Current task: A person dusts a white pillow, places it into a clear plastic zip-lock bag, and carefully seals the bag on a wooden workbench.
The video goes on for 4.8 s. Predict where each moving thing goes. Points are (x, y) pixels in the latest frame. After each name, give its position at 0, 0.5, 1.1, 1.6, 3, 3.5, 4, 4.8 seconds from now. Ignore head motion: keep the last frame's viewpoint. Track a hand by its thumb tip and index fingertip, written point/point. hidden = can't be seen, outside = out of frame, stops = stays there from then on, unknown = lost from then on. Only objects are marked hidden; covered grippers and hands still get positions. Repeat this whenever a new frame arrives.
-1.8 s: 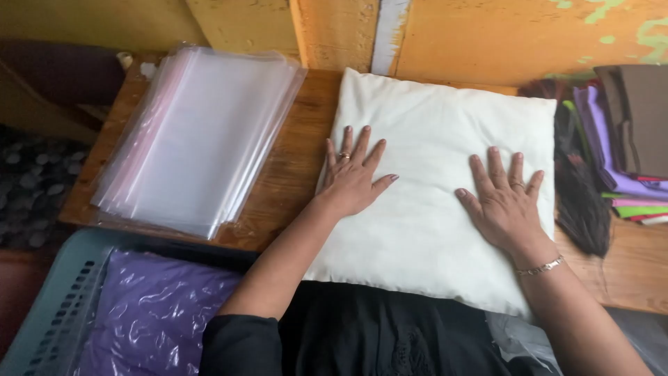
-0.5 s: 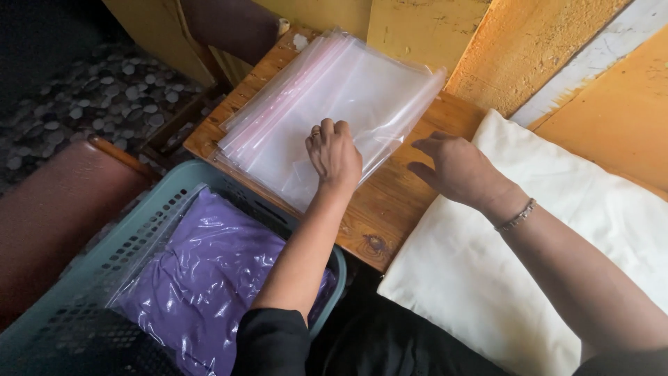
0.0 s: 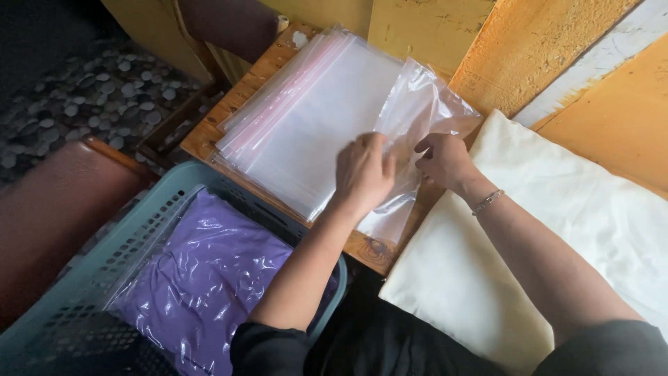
white pillow: (534, 257) (534, 257) (534, 257) (534, 257) (605, 292) (607, 278) stops
clear plastic zip-lock bag: (409, 146) (415, 160) (459, 173) (455, 184) (433, 198) (435, 198) (460, 205) (528, 239)
left hand: (393, 158)/(385, 145) (396, 157)/(392, 156) (505, 207)/(492, 206) (485, 213)/(496, 219) (498, 218)/(503, 212) (472, 182)/(485, 168) (384, 153)/(383, 146) (490, 188)/(500, 190)
right hand: (419, 166)/(418, 152) (433, 174)/(433, 157) (513, 190)/(499, 203) (600, 203)/(605, 187) (562, 317)/(619, 256) (505, 209)/(499, 212) (546, 230)/(534, 234) (639, 280)/(629, 272)

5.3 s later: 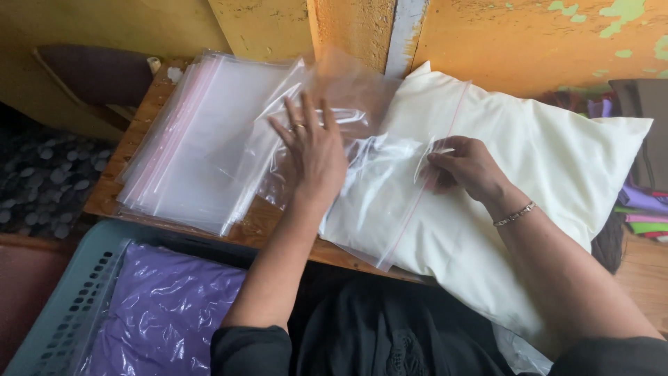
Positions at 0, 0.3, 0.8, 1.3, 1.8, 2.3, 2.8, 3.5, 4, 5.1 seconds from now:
white pillow: (488, 193) (488, 193) (488, 193) (490, 190) (476, 211) (573, 167) (547, 209) (505, 190) (473, 192) (460, 176)
clear plastic zip-lock bag: (350, 162) (340, 169) (347, 164) (329, 158) (316, 164) (316, 158) (313, 165) (315, 159) (321, 157) (325, 120)
left hand: (329, 131)/(323, 104) (430, 192)/(412, 164) (387, 164)/(386, 148) (414, 195)/(384, 176) (415, 193)/(388, 165) (382, 172)/(392, 134) (398, 166)/(405, 156) (417, 174)/(428, 151) (445, 194)/(444, 161) (439, 169)/(441, 149)
right hand: (427, 160)/(429, 149) (422, 163)/(429, 159) (420, 162)/(428, 173) (484, 144)/(533, 82) (428, 292)/(459, 204) (614, 174)/(599, 132) (573, 189)/(515, 169) (510, 174)/(492, 138) (442, 181)/(441, 150) (417, 212)/(422, 174)

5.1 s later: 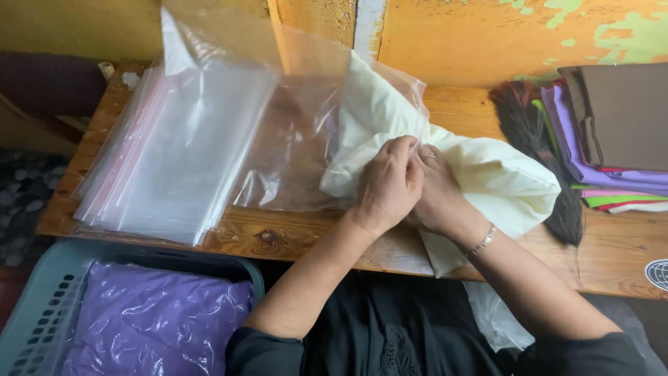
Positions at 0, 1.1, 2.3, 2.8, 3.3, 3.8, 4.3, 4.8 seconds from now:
white pillow: (433, 167) (428, 182) (420, 166) (421, 159) (402, 166) (375, 133) (416, 166) (408, 157)
clear plastic zip-lock bag: (297, 120) (296, 135) (362, 122) (385, 151) (366, 152) (354, 124) (385, 151) (382, 152)
left hand: (413, 161)/(413, 142) (416, 158)/(404, 115) (431, 160)/(420, 119) (481, 205)/(472, 149) (437, 163)/(412, 116) (438, 169)/(418, 130) (450, 191)/(441, 139) (481, 198)/(463, 129)
right hand: (395, 205)/(397, 168) (424, 233)/(462, 144) (443, 218)/(491, 156) (508, 182)/(516, 179) (415, 250)/(427, 173) (410, 202)/(419, 180) (468, 253)/(480, 182) (444, 229)/(446, 194)

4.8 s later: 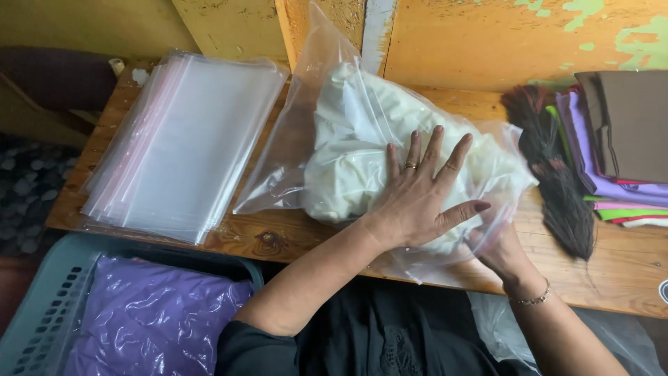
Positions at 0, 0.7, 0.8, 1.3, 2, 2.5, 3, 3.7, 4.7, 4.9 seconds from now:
white pillow: (412, 162) (408, 162) (428, 167) (428, 181) (406, 158) (402, 171) (421, 177) (431, 185) (417, 200) (422, 202)
clear plastic zip-lock bag: (386, 157) (376, 151) (397, 162) (413, 175) (390, 158) (387, 171) (406, 178) (416, 186) (407, 195) (412, 197)
left hand: (485, 209)/(470, 136) (490, 204)/(478, 164) (505, 209)/(500, 182) (478, 204)/(467, 145) (487, 214)/(480, 164) (449, 180)/(429, 133) (400, 140)/(386, 121) (434, 175)/(405, 123) (438, 200)/(425, 154) (435, 170)/(426, 132)
right hand: (447, 236)/(451, 201) (476, 195)/(469, 185) (502, 203)/(499, 182) (489, 242)/(476, 233) (444, 199)/(461, 167) (393, 237)/(394, 188) (376, 251)/(382, 176) (391, 266)/(390, 212) (415, 260)/(416, 207) (408, 247)/(410, 187)

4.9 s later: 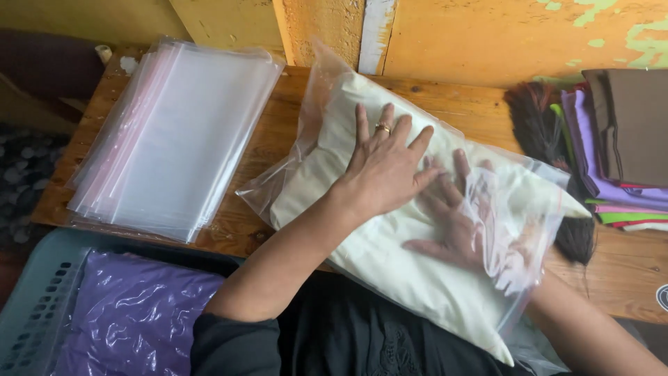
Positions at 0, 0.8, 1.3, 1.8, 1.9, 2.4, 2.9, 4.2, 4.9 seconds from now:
white pillow: (423, 204) (374, 161) (369, 161) (399, 183) (400, 181) (400, 173) (394, 169) (398, 160) (398, 164)
clear plastic zip-lock bag: (412, 198) (389, 172) (388, 172) (399, 183) (402, 183) (402, 177) (395, 172) (399, 164) (401, 170)
left hand: (437, 171)/(429, 131) (434, 124)/(420, 95) (424, 122)/(417, 100) (405, 118)/(391, 91) (402, 108)/(386, 82) (413, 100)/(391, 80) (439, 131)/(432, 97) (472, 237)/(461, 178) (472, 263)/(462, 187)
right hand: (407, 249)/(410, 187) (403, 171)/(404, 150) (384, 184)/(385, 163) (400, 229)/(402, 170) (405, 233)/(407, 172) (438, 174)/(463, 133) (430, 166)/(440, 126) (432, 275)/(464, 205) (477, 269)/(455, 262)

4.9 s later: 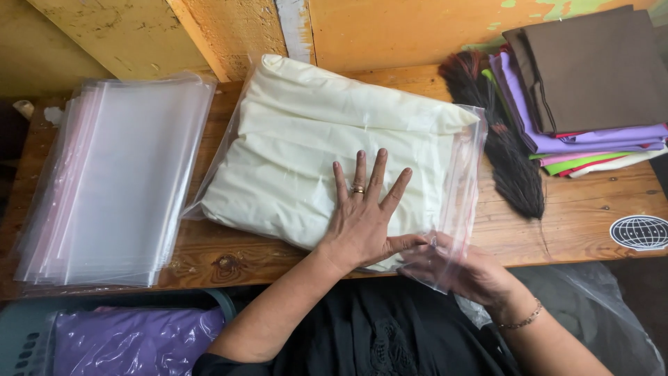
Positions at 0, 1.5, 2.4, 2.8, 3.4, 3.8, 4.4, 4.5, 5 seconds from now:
white pillow: (339, 162) (330, 166) (330, 169) (338, 171) (327, 188) stops
clear plastic zip-lock bag: (344, 167) (335, 170) (334, 171) (345, 173) (336, 188) stops
dark feather duster: (499, 136) (499, 136) (499, 136) (499, 136) (498, 132) (535, 93) (440, 127) (493, 139) (334, 164)
left hand: (429, 243)/(408, 170) (460, 207)/(444, 138) (420, 169)/(404, 120) (397, 176)/(377, 133) (351, 163)/(322, 125) (319, 148)/(295, 122) (327, 140)/(317, 110) (328, 140)/(316, 109) (304, 138)/(272, 91)
right hand: (438, 246)/(418, 243) (446, 109)/(445, 114) (449, 116)/(454, 112) (440, 115)/(473, 78) (494, 168)/(528, 133) (525, 169)/(540, 128) (449, 167)/(462, 154) (490, 159)/(500, 156) (362, 213)/(358, 176)

